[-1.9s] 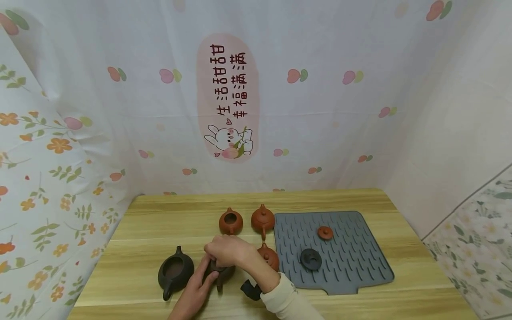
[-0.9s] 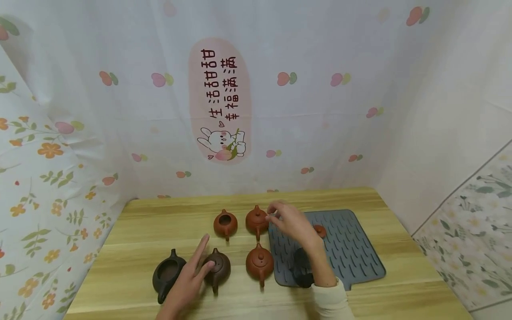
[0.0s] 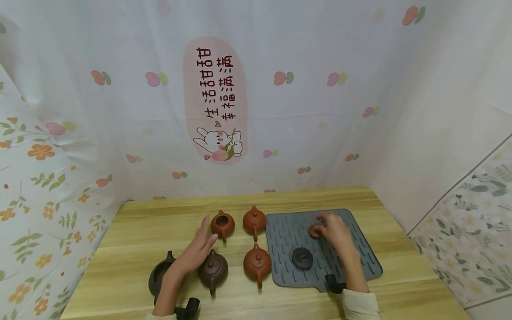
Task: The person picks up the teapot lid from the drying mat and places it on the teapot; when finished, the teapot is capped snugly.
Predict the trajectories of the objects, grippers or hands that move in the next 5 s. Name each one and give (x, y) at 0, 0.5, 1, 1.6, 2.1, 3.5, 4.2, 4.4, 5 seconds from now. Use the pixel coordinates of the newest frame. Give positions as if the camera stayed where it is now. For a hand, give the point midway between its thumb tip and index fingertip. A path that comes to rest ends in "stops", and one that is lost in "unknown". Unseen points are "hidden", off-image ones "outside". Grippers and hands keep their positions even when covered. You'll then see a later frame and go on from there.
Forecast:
small red clay teapot lid: (314, 231) (314, 231) (315, 231) (317, 231) (303, 225) (264, 225) (246, 224) (244, 224) (229, 223)
right hand: (319, 225) (320, 229) (321, 231) (322, 232) (306, 228) (267, 227) (250, 226) (247, 226) (231, 225)

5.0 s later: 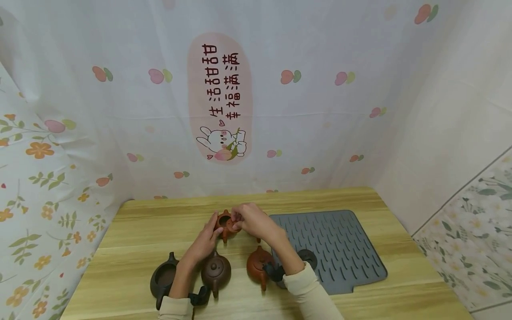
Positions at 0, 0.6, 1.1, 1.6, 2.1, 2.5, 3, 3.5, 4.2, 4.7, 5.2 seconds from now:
small red clay teapot lid: (233, 225) (226, 221) stops
left hand: (222, 220) (223, 219) (223, 219) (223, 220) (224, 219) (223, 219) (223, 220) (199, 219) (169, 252) (164, 268) (165, 270)
right hand: (235, 226) (229, 222) (226, 220) (226, 219) (225, 219) (226, 220) (229, 221) (294, 237) (311, 256) stops

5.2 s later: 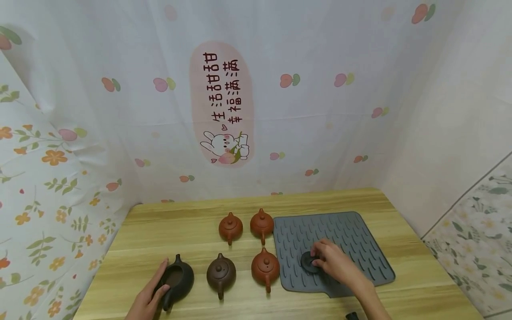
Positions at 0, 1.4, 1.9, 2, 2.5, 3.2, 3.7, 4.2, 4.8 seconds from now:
black teapot lid: (311, 261) (264, 253) (257, 254) (254, 255) (242, 259) (217, 268) (208, 266) (201, 266) (191, 268)
right hand: (314, 262) (267, 253) (260, 255) (258, 256) (245, 259) (220, 268) (212, 266) (205, 266) (195, 266)

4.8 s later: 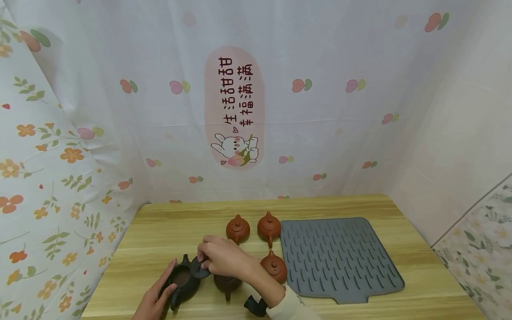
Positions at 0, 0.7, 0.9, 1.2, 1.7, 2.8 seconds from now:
black teapot lid: (201, 268) (187, 266) (186, 267) (183, 269) (179, 273) hidden
right hand: (204, 267) (191, 266) (189, 266) (187, 268) (185, 270) unknown

